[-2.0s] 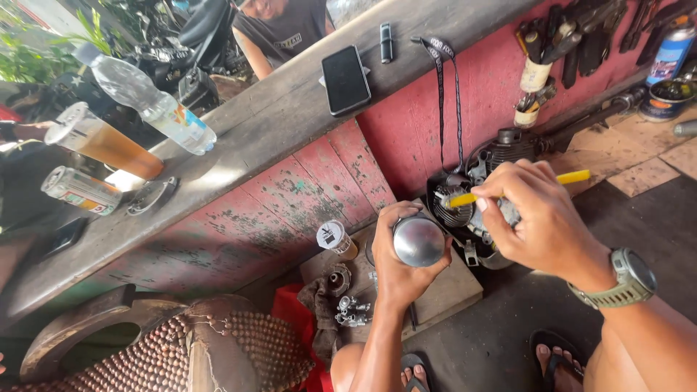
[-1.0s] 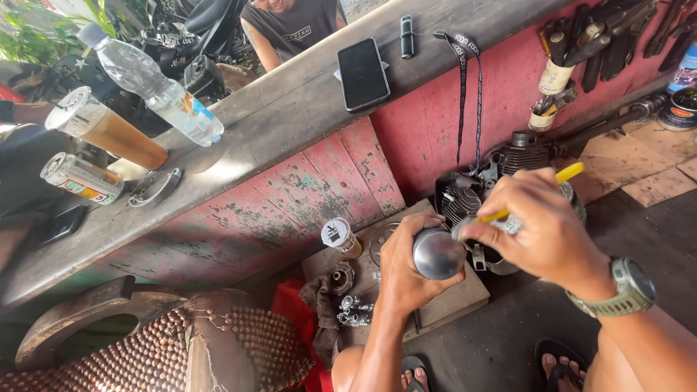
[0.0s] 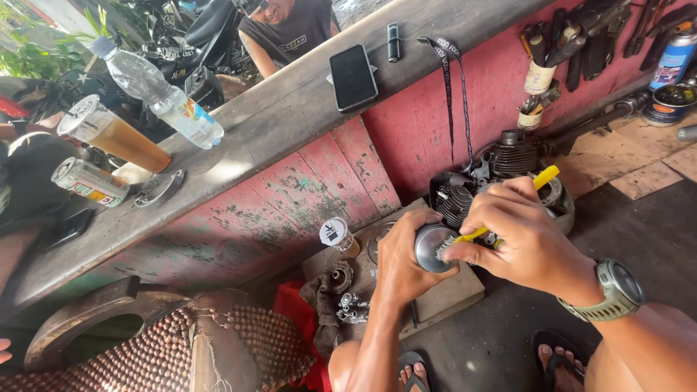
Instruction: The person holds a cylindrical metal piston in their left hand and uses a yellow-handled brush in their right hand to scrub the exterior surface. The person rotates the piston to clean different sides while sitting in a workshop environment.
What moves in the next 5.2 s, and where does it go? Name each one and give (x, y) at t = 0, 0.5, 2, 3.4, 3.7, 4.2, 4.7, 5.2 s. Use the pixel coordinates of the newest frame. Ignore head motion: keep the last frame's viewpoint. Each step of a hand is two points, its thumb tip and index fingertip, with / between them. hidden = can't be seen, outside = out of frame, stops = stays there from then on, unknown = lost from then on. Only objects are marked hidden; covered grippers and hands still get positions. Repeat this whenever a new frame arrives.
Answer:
silver metal piston: (436, 248) (430, 242) (428, 256) (426, 254) (420, 249) (441, 245) (434, 239) (429, 240)
yellow-handled brush: (499, 211) (506, 185) (521, 184) (495, 206) (491, 207) (488, 191) (485, 187) (479, 188)
left hand: (463, 262)/(436, 219) (459, 262)/(431, 215) (458, 276)/(431, 228) (453, 274)/(430, 225) (447, 258)/(420, 218) (464, 267)/(437, 217) (460, 259)/(434, 211) (451, 259)/(429, 211)
right hand: (446, 255)/(475, 237) (449, 225)/(471, 206) (459, 215)/(487, 206) (449, 226)/(471, 227) (447, 229)/(467, 227) (450, 211)/(467, 211) (448, 208)/(471, 210) (442, 211)/(465, 211)

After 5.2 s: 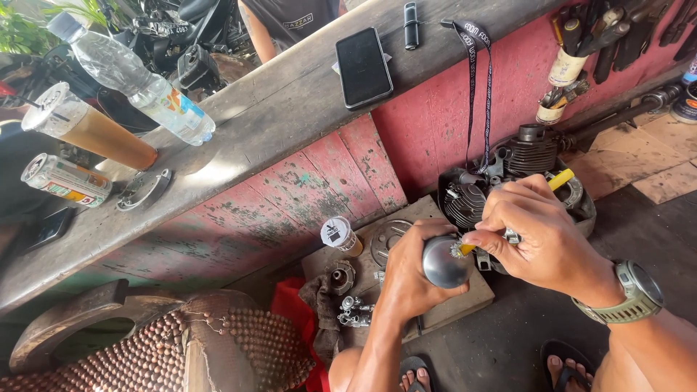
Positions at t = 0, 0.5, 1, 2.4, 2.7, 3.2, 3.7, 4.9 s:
silver metal piston: (446, 262) (453, 268) (465, 272) (442, 294) (452, 297) (454, 300) (465, 307) (469, 355)
yellow-handled brush: (513, 212) (514, 214) (515, 214) (529, 249) (530, 248) (535, 247) (536, 249) (575, 297)
left hand: (472, 286)/(448, 230) (472, 292)/(454, 237) (483, 290)/(464, 243) (475, 322)/(444, 258) (474, 320)/(454, 264) (473, 331)/(454, 266) (485, 324)/(465, 276) outside/(471, 307)
right hand: (466, 236)/(494, 237) (470, 237)/(495, 239) (471, 237)/(494, 239) (481, 285)/(511, 278) (482, 280)/(509, 275) (480, 284)/(511, 275) (482, 288)/(515, 277) (508, 342)/(555, 331)

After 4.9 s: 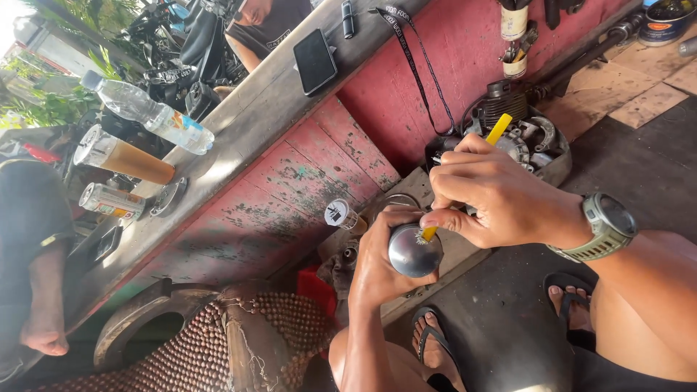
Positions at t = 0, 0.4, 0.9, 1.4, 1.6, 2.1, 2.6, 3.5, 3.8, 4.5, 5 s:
silver metal piston: (415, 250) (417, 243) (403, 212) (388, 198) (376, 211) (359, 243) (373, 218) (377, 233) (381, 228) (391, 229) (385, 233)
yellow-handled brush: (464, 177) (457, 171) (431, 137) (423, 134) (421, 149) (426, 181) (443, 179) (452, 206) (457, 201) (465, 201) (458, 215)
left hand: (446, 276)/(414, 217) (444, 270)/(419, 212) (417, 236)/(397, 184) (403, 216)/(382, 174) (397, 232)/(373, 185) (393, 261)/(355, 211) (407, 231)/(374, 189) (408, 242)/(370, 218) (410, 238)/(378, 204) (421, 243)/(377, 201) (416, 243)/(378, 207)
right hand: (422, 221)/(459, 209) (419, 211)/(450, 201) (397, 173)/(425, 163) (393, 166)/(417, 158) (388, 182)/(412, 174) (383, 231)/(407, 209) (398, 193)/(417, 191) (429, 224)/(410, 212) (435, 223)/(419, 205) (445, 217)/(434, 196) (437, 231)/(427, 219)

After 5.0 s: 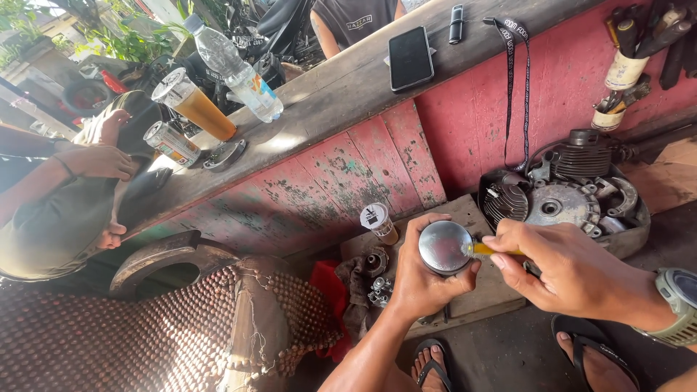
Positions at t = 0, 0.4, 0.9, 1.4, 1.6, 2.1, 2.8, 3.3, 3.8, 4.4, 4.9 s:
silver metal piston: (445, 247) (448, 246) (446, 249) (443, 248) (446, 250) (444, 249) (448, 251) (450, 251) (450, 251) (453, 252) (458, 257)
yellow-handled brush: (531, 253) (533, 243) (532, 257) (536, 248) (538, 256) (542, 254) (547, 260) (551, 252) (549, 261) (551, 268) (551, 253)
left hand: (477, 267)/(445, 219) (479, 266)/(447, 217) (472, 273)/(445, 221) (481, 262)/(444, 221) (474, 268)/(447, 222) (476, 266)/(447, 224) (478, 270)/(453, 224) (482, 265)/(454, 223) (486, 271)/(452, 223) (488, 277)/(453, 223) (492, 272)/(463, 226)
right hand: (501, 262)/(494, 246) (505, 257)/(503, 236) (504, 273)/(489, 253) (508, 259)/(497, 234) (505, 268)/(493, 248) (506, 263)/(494, 245) (507, 272)/(497, 259) (512, 260)/(499, 245) (508, 274)/(497, 260) (510, 278)/(501, 270) (518, 260)/(507, 245)

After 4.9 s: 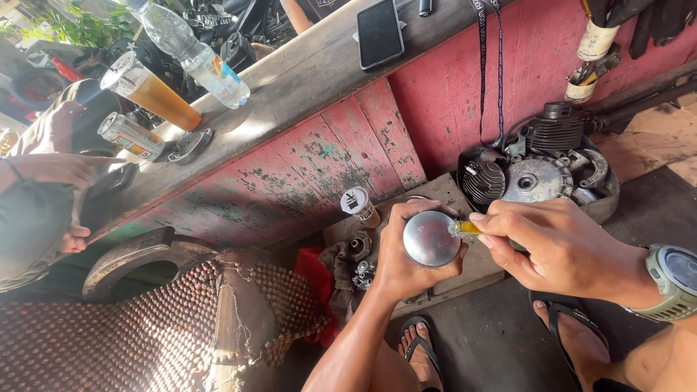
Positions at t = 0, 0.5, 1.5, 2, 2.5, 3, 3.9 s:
silver metal piston: (432, 238) (430, 233) (439, 236) (428, 230) (431, 235) (432, 239) (406, 242)
yellow-handled brush: (523, 229) (523, 241) (531, 231) (522, 239) (525, 229) (523, 222) (497, 233)
left hand: (467, 252)/(436, 207) (463, 250)/(431, 203) (474, 249)/(443, 205) (455, 248)/(431, 201) (466, 248)/(433, 204) (465, 252)/(434, 207) (439, 255)/(407, 211)
right hand: (492, 238)/(480, 223) (487, 252)/(477, 238) (498, 245)/(492, 225) (488, 253)/(475, 234) (491, 245)/(492, 226) (491, 233)/(482, 215) (462, 248)/(460, 231)

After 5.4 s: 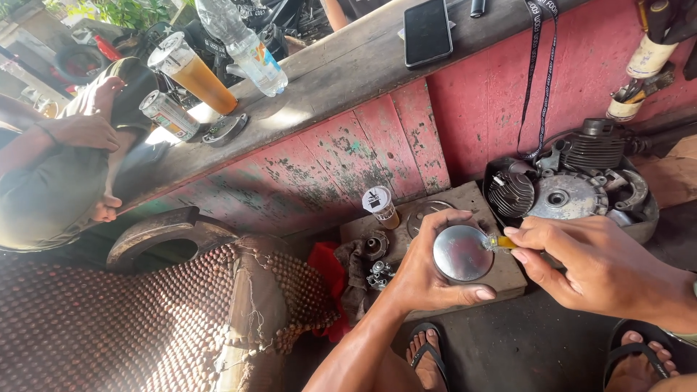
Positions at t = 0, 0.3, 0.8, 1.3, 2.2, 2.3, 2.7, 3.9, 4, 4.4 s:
silver metal piston: (463, 253) (472, 251) (484, 250) (482, 253) (486, 242) (485, 241) (482, 247) (472, 239) (470, 241) (466, 238)
yellow-handled brush: (558, 242) (569, 244) (587, 244) (558, 240) (540, 233) (539, 232) (539, 234) (549, 223) (552, 214) (551, 207)
left hand: (488, 297)/(464, 215) (498, 291)/(476, 218) (511, 286)/(484, 218) (507, 288)/(482, 220) (500, 275)/(478, 212) (500, 275)/(477, 212) (500, 280)/(473, 216) (499, 272)/(468, 211) stops
right hand: (523, 255)/(517, 236) (532, 258)/(530, 241) (540, 255)/(530, 244) (515, 268)/(510, 220) (494, 276)/(488, 211) (495, 276)/(487, 213) (495, 280)/(487, 220) (514, 244)/(506, 238) (515, 236)/(508, 229) (515, 225)/(512, 226)

